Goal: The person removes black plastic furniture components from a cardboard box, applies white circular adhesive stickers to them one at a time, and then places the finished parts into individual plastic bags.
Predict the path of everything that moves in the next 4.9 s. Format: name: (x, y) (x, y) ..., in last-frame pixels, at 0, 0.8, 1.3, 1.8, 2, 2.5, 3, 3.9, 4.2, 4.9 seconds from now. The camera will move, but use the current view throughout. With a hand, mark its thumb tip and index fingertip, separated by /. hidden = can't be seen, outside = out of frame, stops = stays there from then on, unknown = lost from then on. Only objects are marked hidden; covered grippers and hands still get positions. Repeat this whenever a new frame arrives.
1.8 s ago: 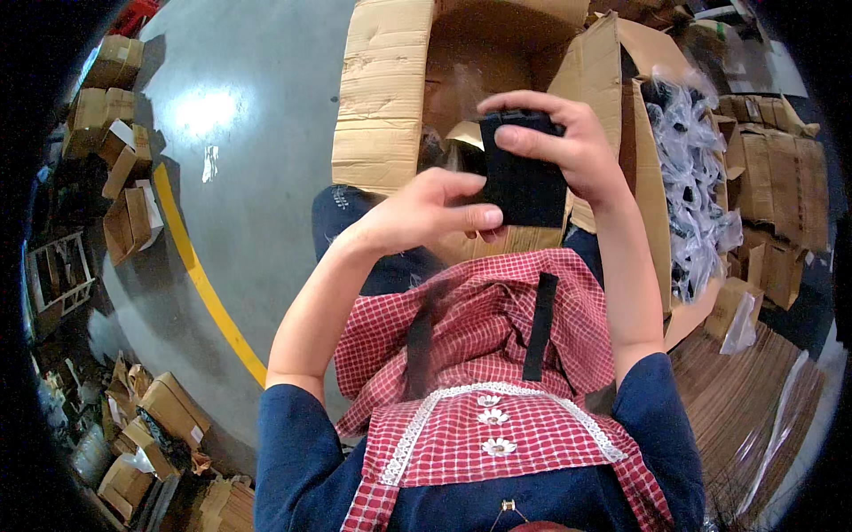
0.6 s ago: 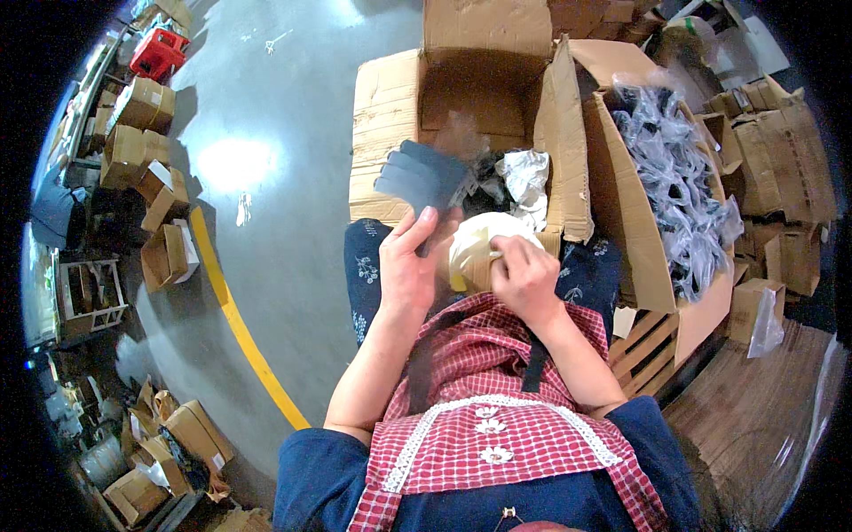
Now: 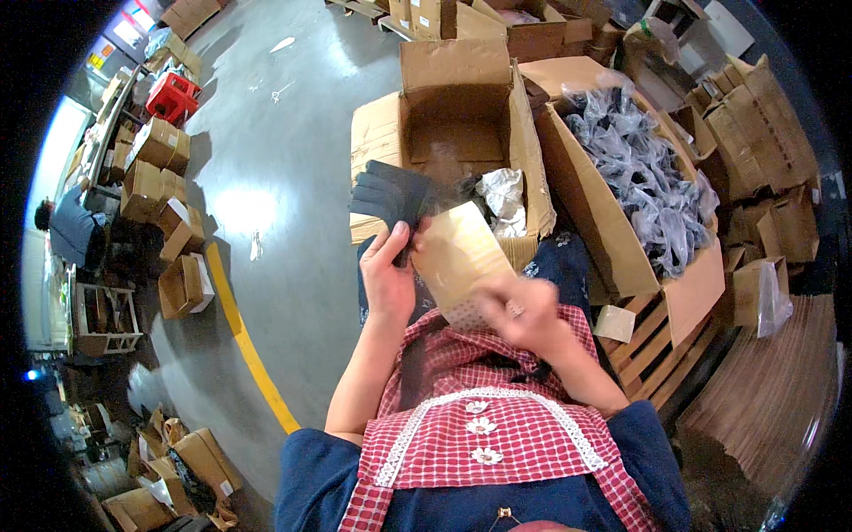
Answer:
stack of black furniture legs: (394, 197) (364, 206) (373, 211) (378, 216) (379, 215) (385, 217) (420, 264) (436, 276) (448, 278) (469, 281)
yellow-backed sticker sheet: (463, 259) (446, 272) (454, 279) (455, 280) (457, 281) (455, 274) (496, 319) (491, 323) (495, 328) (504, 331)
left hand: (399, 226)/(407, 216) (345, 236)/(359, 225) (355, 231)/(364, 224) (364, 236)/(372, 226) (366, 237)/(374, 226) (373, 241)/(386, 231) (420, 329)/(434, 323) (442, 335)/(456, 327) (454, 337)/(462, 331) (463, 332)/(475, 331)
right hand: (482, 300)/(479, 290) (512, 325)/(491, 276) (529, 302)/(521, 297) (516, 301)/(512, 296) (510, 302)/(508, 294) (504, 301)/(507, 299) (496, 300)/(492, 268) (482, 317)/(475, 293) (487, 305)/(475, 282) (549, 275)/(553, 266)

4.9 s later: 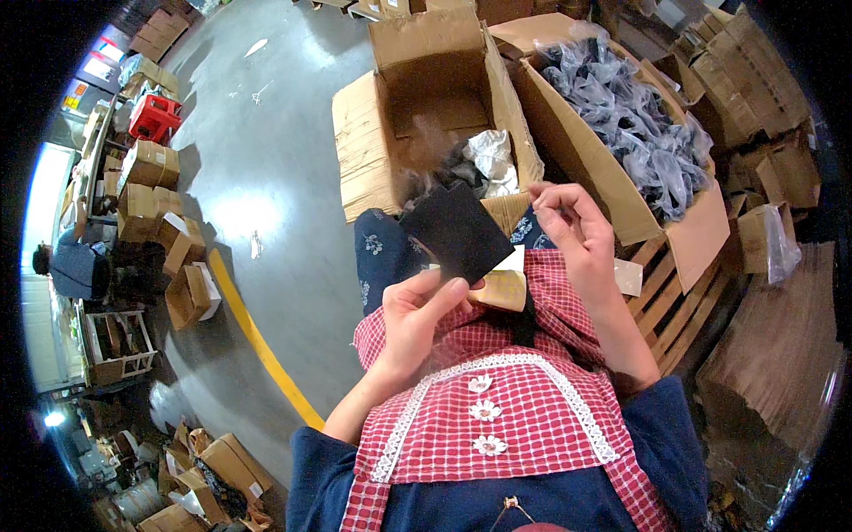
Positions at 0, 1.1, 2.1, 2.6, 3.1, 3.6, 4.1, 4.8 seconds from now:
stack of black furniture legs: (458, 233) (456, 229) (450, 228) (455, 227) (440, 225) (432, 227) (434, 226) (443, 230)
yellow-backed sticker sheet: (502, 283) (507, 281) (492, 284) (497, 280) (489, 282) (482, 281) (481, 281) (488, 288)
left hand: (457, 285)/(470, 284) (457, 279)/(471, 278) (455, 280)/(467, 276) (460, 279)/(472, 278) (446, 271)/(459, 262) (431, 269)/(447, 259) (435, 269)/(450, 261) (449, 280)/(460, 274)
right hand: (540, 217)/(543, 207) (541, 262)/(539, 258) (490, 264)/(484, 252) (483, 253)/(475, 255) (480, 252)/(469, 250) (482, 266)/(484, 265) (481, 274)/(479, 253) (478, 261)/(474, 263)

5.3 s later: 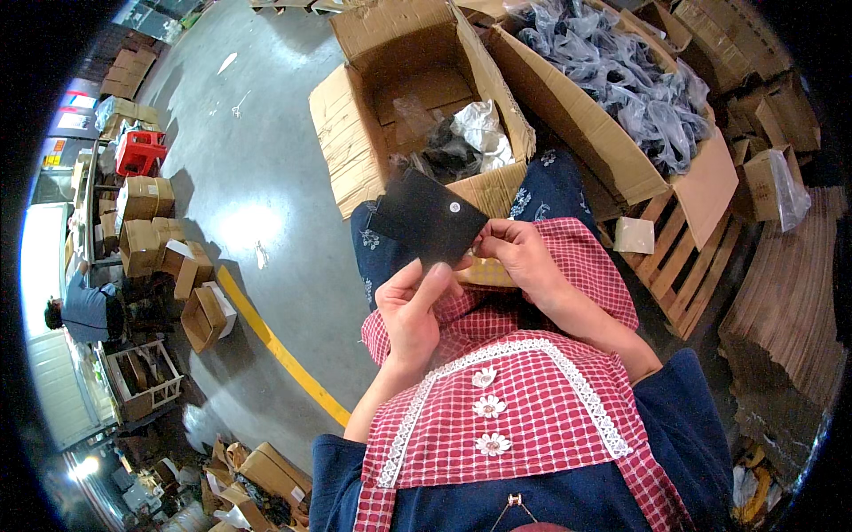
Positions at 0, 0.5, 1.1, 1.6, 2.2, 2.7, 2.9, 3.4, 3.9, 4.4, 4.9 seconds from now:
stack of black furniture legs: (427, 218) (445, 221) (464, 231) (469, 233) (439, 222) (438, 222) (443, 222) (446, 223) (448, 222) (447, 224) (435, 247)
yellow-backed sticker sheet: (486, 273) (496, 269) (500, 292) (502, 292) (493, 269) (485, 261) (487, 263) (489, 263) (490, 264) (488, 261) (482, 252)
left hand: (441, 268)/(451, 258) (455, 274)/(465, 264) (481, 280)/(486, 273) (479, 279)/(484, 274) (447, 269)/(458, 283) (446, 268)/(459, 266) (449, 268)/(462, 266) (454, 270)/(466, 264) (456, 269)/(467, 261) (454, 268)/(467, 274) (441, 288)/(454, 284)
right hand: (476, 240)/(468, 245) (531, 215)/(524, 209) (503, 231)/(498, 225) (513, 255)/(509, 247) (523, 223)/(523, 217) (508, 282)/(502, 265) (507, 278)/(505, 264) (508, 276)/(508, 266) (508, 279)/(508, 266) (503, 281)/(504, 266) (492, 292)/(492, 281)

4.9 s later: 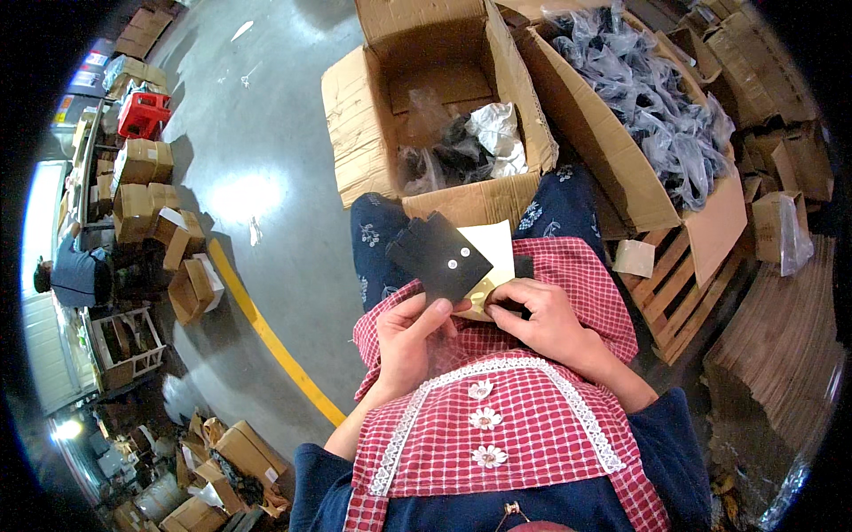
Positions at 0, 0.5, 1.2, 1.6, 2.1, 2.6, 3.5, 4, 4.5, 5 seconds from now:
stack of black furniture legs: (442, 259) (456, 258) (460, 259) (451, 259) (454, 260) (460, 260) (457, 261) (469, 261) (423, 250) (386, 240)
yellow-backed sticker sheet: (490, 270) (500, 291) (447, 276) (494, 297) (494, 292) (495, 296) (446, 274) (504, 304) (481, 269) (429, 170)
left hand: (444, 304)/(457, 300) (460, 304)/(471, 304) (477, 316)/(481, 315) (458, 302)/(469, 296) (459, 300)/(470, 292) (466, 303)/(475, 296) (476, 312)/(480, 314) (477, 311)/(482, 308) (432, 288)/(444, 292) (411, 282)/(417, 286)
right hand: (494, 312)/(495, 300) (520, 275)/(526, 266) (487, 286)/(480, 279) (517, 327)/(510, 308) (512, 316)/(511, 305) (516, 304)/(514, 295) (468, 275)/(464, 264) (502, 297)/(487, 287) (506, 293)/(496, 274) (445, 192)/(452, 138)

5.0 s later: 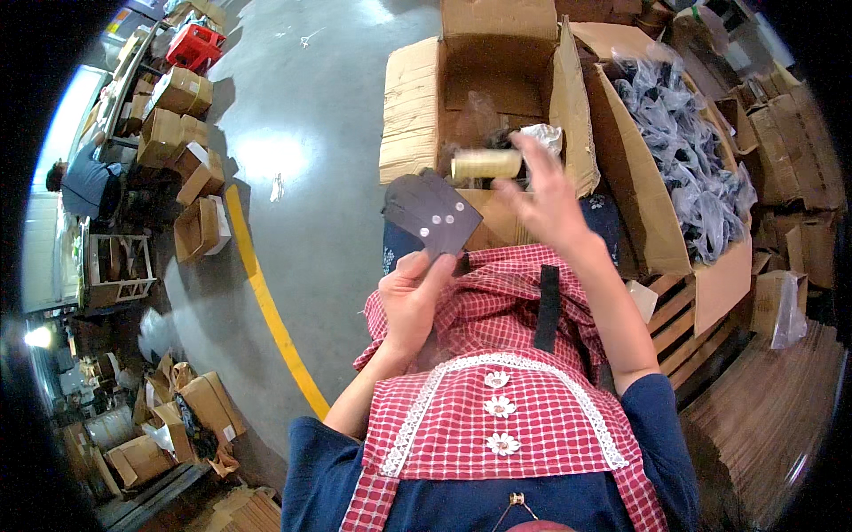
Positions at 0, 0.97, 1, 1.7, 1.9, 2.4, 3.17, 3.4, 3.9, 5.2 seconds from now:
stack of black furniture legs: (434, 215) (515, 256) (514, 256) (528, 275) (524, 267) (517, 256) (508, 278) (507, 277) (500, 262) (501, 271)
yellow-backed sticker sheet: (485, 165) (477, 181) stops
left hand: (447, 261)/(451, 267) (499, 259)/(521, 256) (499, 262)/(520, 260) (494, 258)/(511, 254) (479, 247)/(501, 237) (498, 261)/(494, 232) (484, 247)/(519, 274) (493, 260)/(511, 265) (484, 245)/(506, 259) (500, 301)/(514, 271)
right hand: (500, 186)/(518, 140) (530, 270)/(526, 198) (532, 270)/(529, 195) (563, 251)/(557, 233) (561, 241)/(553, 226) (557, 238)/(547, 227) (533, 256)/(514, 211) (536, 246)/(529, 222) (558, 257)/(550, 241) (533, 265)/(509, 216)

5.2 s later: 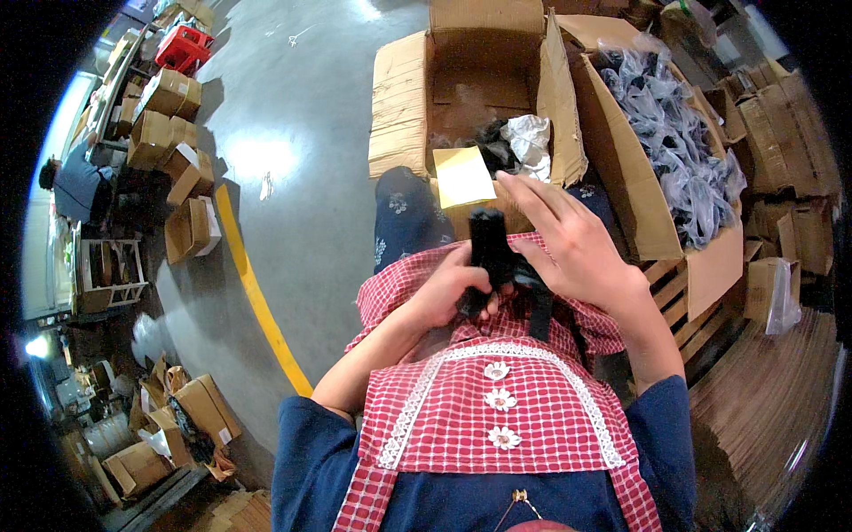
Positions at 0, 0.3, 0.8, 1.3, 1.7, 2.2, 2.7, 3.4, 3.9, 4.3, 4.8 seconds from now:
stack of black furniture legs: (493, 255) (520, 243) (520, 208) (528, 206) (547, 201) (697, 214) (664, 228) (609, 274) (566, 299) (571, 279) (609, 257)
clear plastic bag: (467, 109) (467, 109) (479, 120) (467, 82) (548, 133) (654, 246) (632, 256) (610, 268) (574, 297) (585, 270) (613, 258)
left hand: (491, 284)/(505, 255) (502, 245)/(511, 231) (462, 142)/(461, 130) (463, 68)/(469, 61) (532, 115)/(524, 114) (596, 203)/(589, 201) (584, 224)/(573, 230) (584, 227)/(572, 236) (588, 236)/(587, 234) (556, 222)/(560, 224) (575, 224)/(578, 225)
right hand: (524, 245)/(499, 196) (538, 230)/(525, 209) (544, 208)/(540, 201) (550, 214)/(550, 208) (571, 212)/(574, 203) (705, 241)/(724, 236) (682, 252)/(698, 239) (631, 281)/(628, 267) (585, 292)/(567, 269) (598, 296)/(582, 240) (643, 276)/(654, 222)

